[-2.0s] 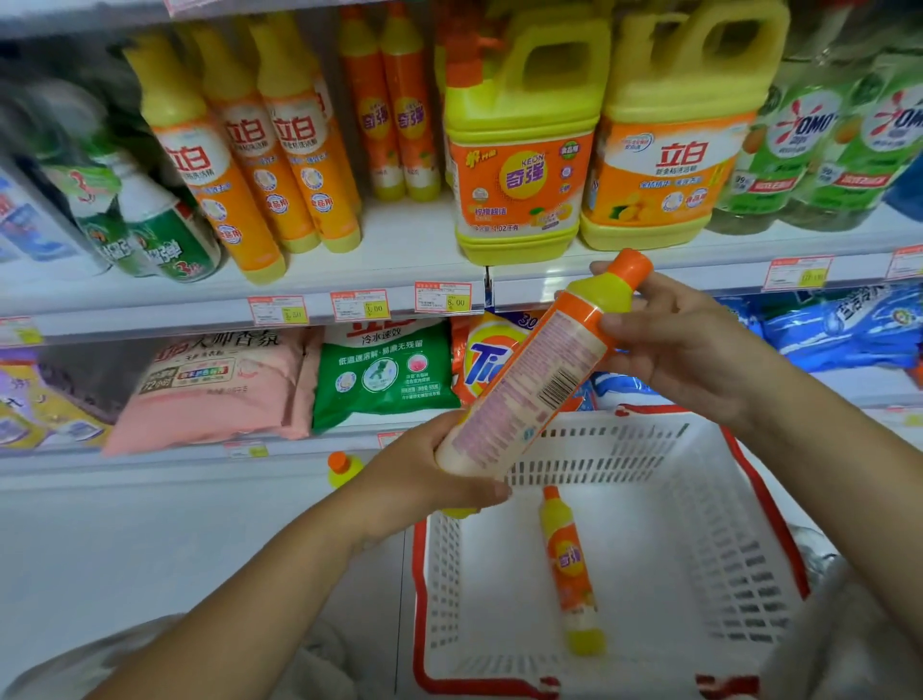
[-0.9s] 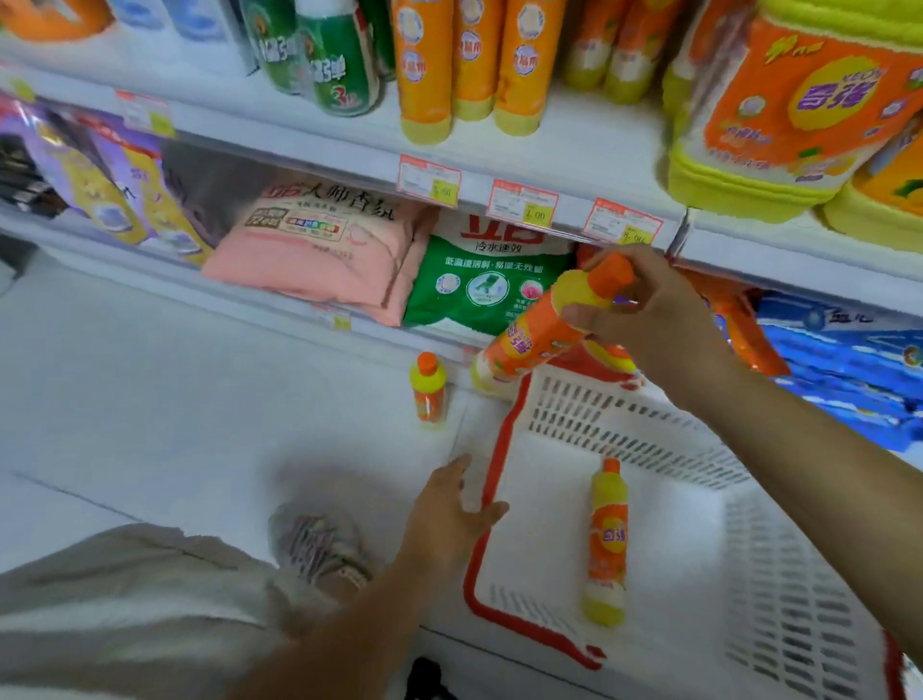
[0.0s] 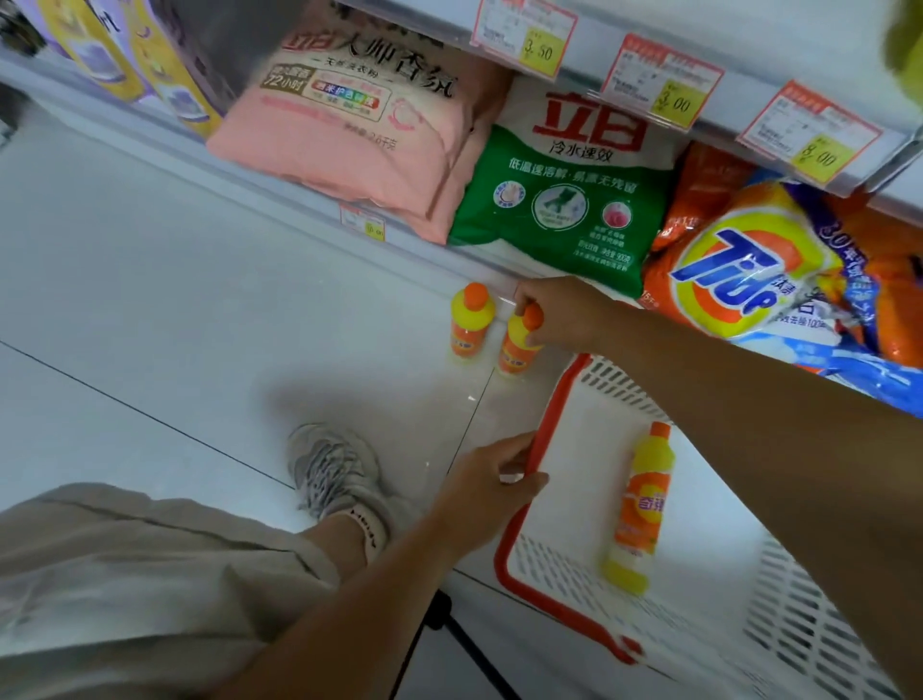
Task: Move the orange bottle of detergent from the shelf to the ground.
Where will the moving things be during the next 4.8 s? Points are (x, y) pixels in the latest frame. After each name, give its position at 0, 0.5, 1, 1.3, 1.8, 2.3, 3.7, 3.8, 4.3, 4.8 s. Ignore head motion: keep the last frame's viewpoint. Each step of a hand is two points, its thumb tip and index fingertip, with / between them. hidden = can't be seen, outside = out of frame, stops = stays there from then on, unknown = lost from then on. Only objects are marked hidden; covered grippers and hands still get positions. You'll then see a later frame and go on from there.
left hand: (540, 470)/(551, 436) (554, 420)/(561, 392) (656, 17)/outside (660, 27)/outside (657, 32)/outside (659, 16)/outside outside outside outside (871, 462)/(888, 376)
right hand: (532, 342)/(521, 317) (588, 297)/(593, 263) outside outside outside outside outside outside outside outside

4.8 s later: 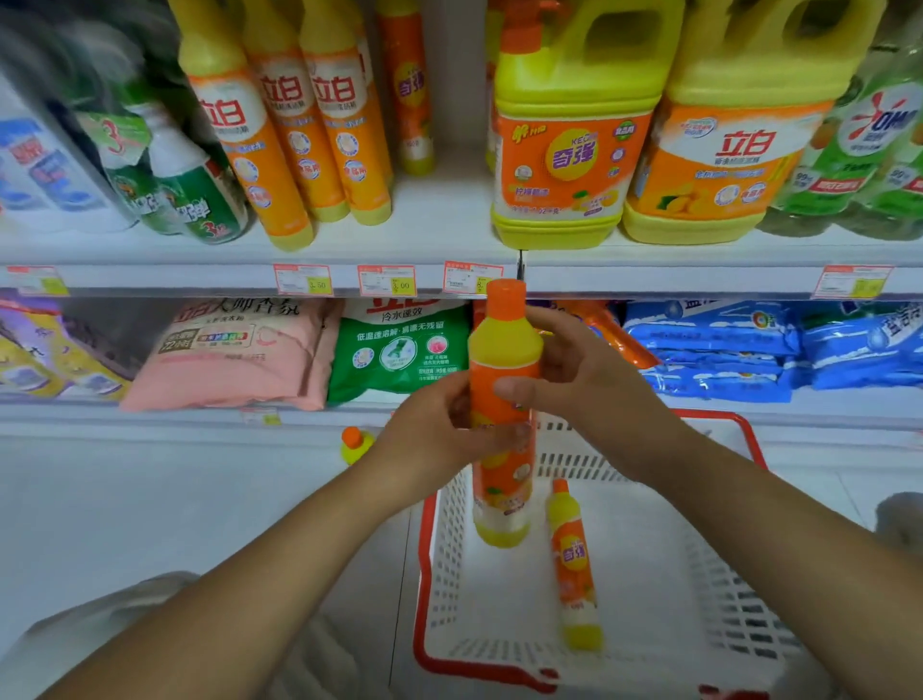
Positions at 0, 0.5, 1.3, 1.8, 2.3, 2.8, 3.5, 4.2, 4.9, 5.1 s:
orange Keon detergent bottle with orange cap: (503, 414) (275, 516) (323, 478) (330, 476) stops
orange Keon detergent bottle with orange cap: (407, 84) (407, 84) (407, 84) (407, 84) (407, 84) (411, 67) (454, 253) (603, 356) (616, 386) (622, 369)
left hand: (522, 435)/(516, 387) (308, 525)/(290, 502) (348, 498)/(341, 478) (327, 350)/(299, 305) (382, 261)/(371, 245) (382, 262)/(373, 248) (464, 294)/(492, 287) (592, 429)/(571, 389) (603, 477)/(590, 424) (608, 464)/(574, 394)
right hand: (495, 384)/(501, 310) (407, 521)/(432, 456) (411, 524)/(432, 466) (424, 421)/(433, 391) (410, 164)/(426, 139) (411, 138)/(433, 112) (453, 360)/(457, 323) (613, 279)/(621, 252) (651, 314)/(637, 276) (640, 306)/(654, 254)

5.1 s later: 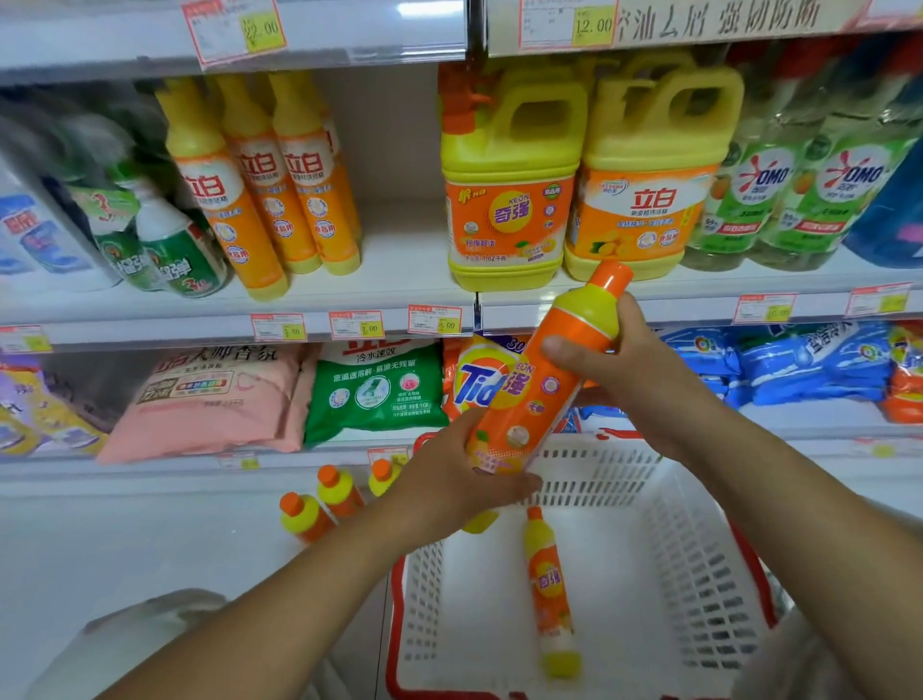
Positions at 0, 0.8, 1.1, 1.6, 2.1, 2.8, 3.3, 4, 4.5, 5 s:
orange Keon detergent bottle with orange cap: (384, 478) (384, 478) (384, 478) (384, 478) (384, 478) (384, 478) (374, 491) (338, 385) (350, 190) (373, 183)
orange Keon detergent bottle with orange cap: (542, 393) (398, 300) (368, 217) (397, 170) (418, 151) stops
left hand: (547, 478)/(519, 419) (425, 342)/(409, 308) (396, 261)/(375, 231) (418, 213)/(396, 181) (436, 196)/(411, 163) (317, 416)/(318, 391) (292, 510)/(297, 489) (368, 441)/(359, 395) (332, 312)/(306, 271) (349, 326)/(331, 293)
right hand: (554, 339)/(569, 295) (528, 342)/(532, 304) (503, 368)/(517, 319) (498, 329)/(520, 305) (497, 329)/(521, 300) (417, 428)/(421, 403) (377, 483)/(370, 466) (319, 417)/(339, 346) (340, 216)/(358, 162) (355, 247)/(390, 194)

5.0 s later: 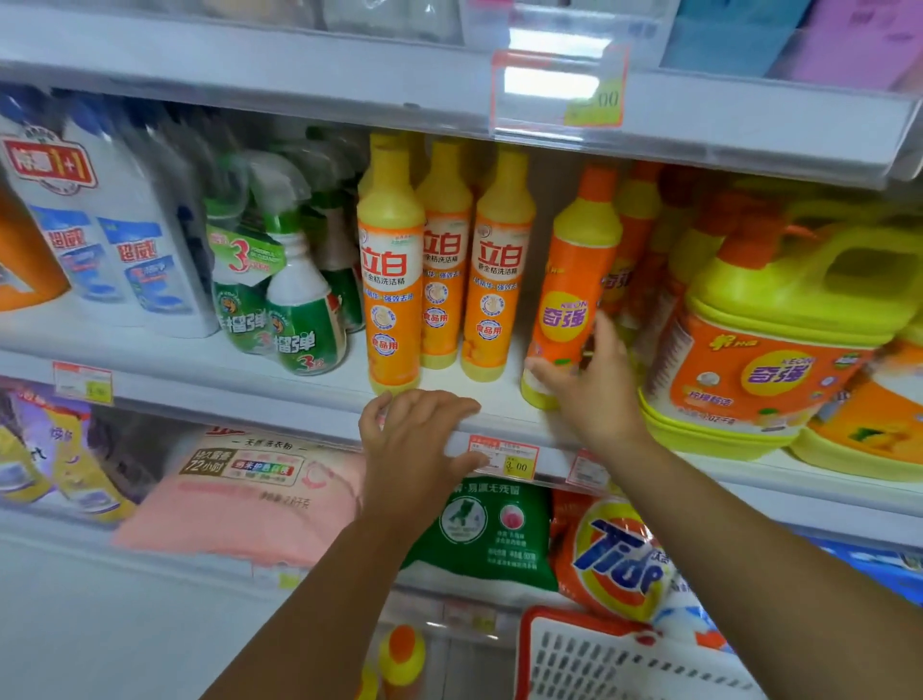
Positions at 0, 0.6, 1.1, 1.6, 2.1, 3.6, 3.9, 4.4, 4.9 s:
orange Keon detergent bottle with orange cap: (571, 292) (561, 262) stops
orange Keon detergent bottle with orange cap: (402, 660) (402, 660) (402, 660) (402, 660) (402, 662) outside (626, 642) (607, 454) (606, 296)
orange Keon detergent bottle with orange cap: (368, 684) (368, 684) (368, 684) (368, 684) outside outside (505, 677) (474, 532) (420, 468)
left hand: (489, 455)/(473, 407) (486, 453)/(472, 407) (488, 453)/(473, 408) (444, 474)/(440, 414) outside/(341, 638) outside/(569, 548) (621, 641)/(542, 511) (554, 470)/(499, 423) (483, 408)/(435, 378)
right hand: (523, 359)/(575, 304) (521, 325)/(556, 314) (529, 335)/(557, 323) (542, 354)/(554, 335) (394, 699)/(391, 609) (671, 609)/(660, 532) (643, 572)/(607, 461) (578, 495)/(614, 380) (578, 312)/(622, 256)

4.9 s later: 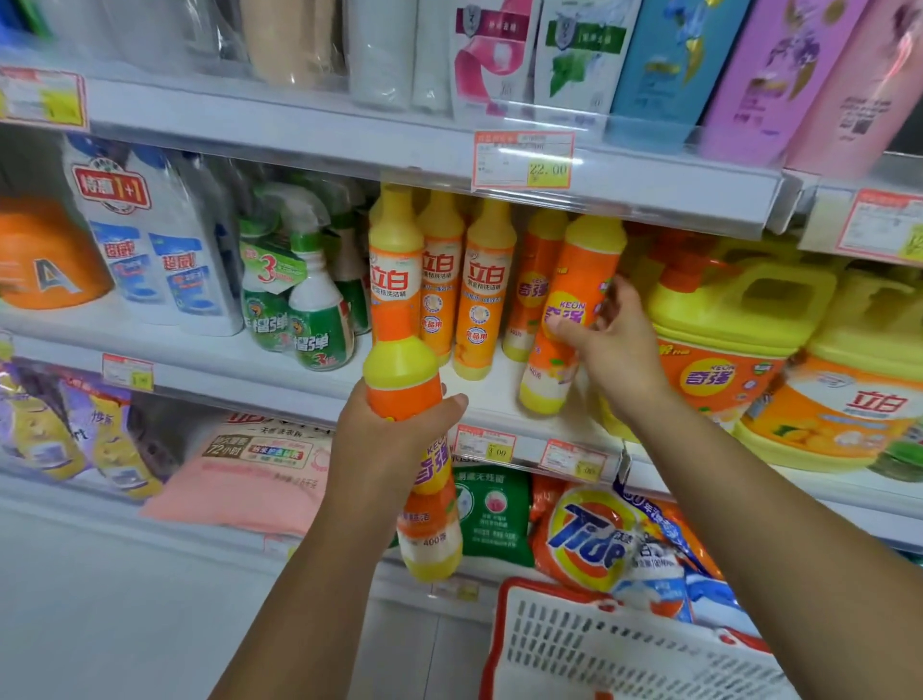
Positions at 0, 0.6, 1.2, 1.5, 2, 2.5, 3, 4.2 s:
orange Keon detergent bottle with orange cap: (571, 310) (570, 313) (588, 305) stops
orange Keon detergent bottle with orange cap: (414, 440) (408, 442) (396, 442) (403, 438) (525, 344) (543, 307) (537, 296) (534, 299)
orange Liby detergent bottle with yellow cap: (395, 260) (395, 260) (395, 260) (395, 260) (395, 260) (395, 260) (395, 260) (362, 307)
left hand: (464, 396)/(428, 373) (454, 399)/(417, 376) (442, 402)/(404, 376) (451, 407)/(421, 376) (444, 400)/(438, 384) (470, 455)/(452, 399) (470, 451)/(451, 401) (375, 432)/(326, 364)
right hand: (548, 323)/(586, 277) (536, 375)/(576, 344) (553, 368)/(592, 356) (442, 517)/(463, 430) (488, 417)/(522, 374) (507, 357)/(551, 331) (507, 371)/(543, 338) (346, 326)/(383, 263)

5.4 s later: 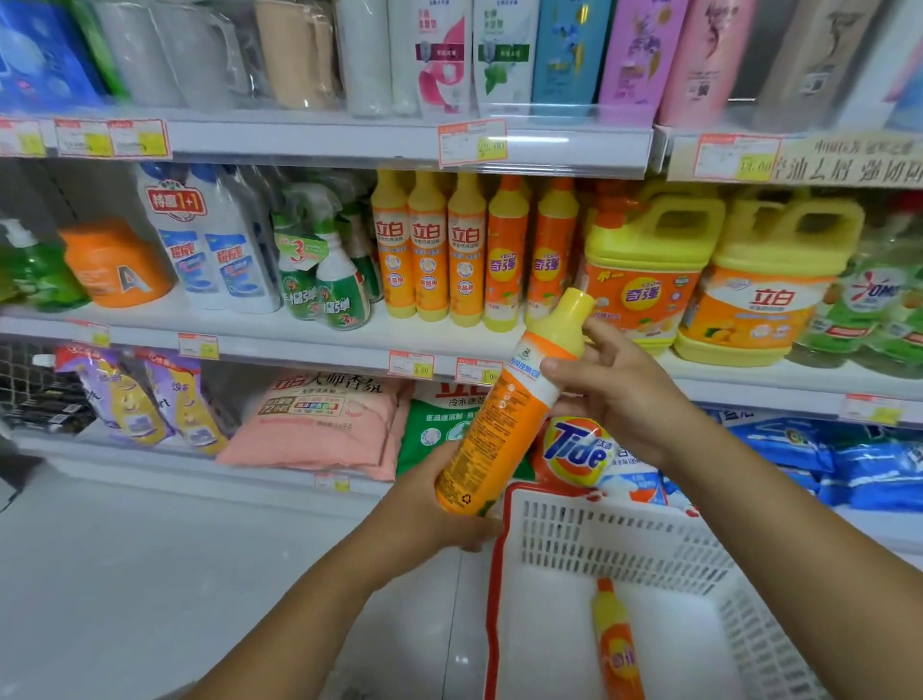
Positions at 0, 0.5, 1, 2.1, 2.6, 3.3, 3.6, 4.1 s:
orange Liby detergent bottle with yellow cap: (516, 404) (502, 420) (473, 445) (454, 540) stops
orange Liby detergent bottle with yellow cap: (466, 250) (466, 250) (466, 250) (466, 250) (466, 250) (466, 250) (458, 245) (445, 253)
left hand: (509, 522)/(499, 457) (495, 518)/(483, 458) (472, 520)/(458, 472) (366, 561)/(359, 535) (382, 451)/(376, 417) (409, 363)/(400, 339) (407, 361)/(399, 341) (404, 346)/(393, 308)
right hand: (543, 368)/(538, 325) (532, 373)/(520, 343) (500, 375)/(487, 357) (444, 534)/(444, 502) (449, 435)/(448, 411) (455, 289)/(486, 254) (447, 225)/(482, 196) (426, 252)/(460, 211)

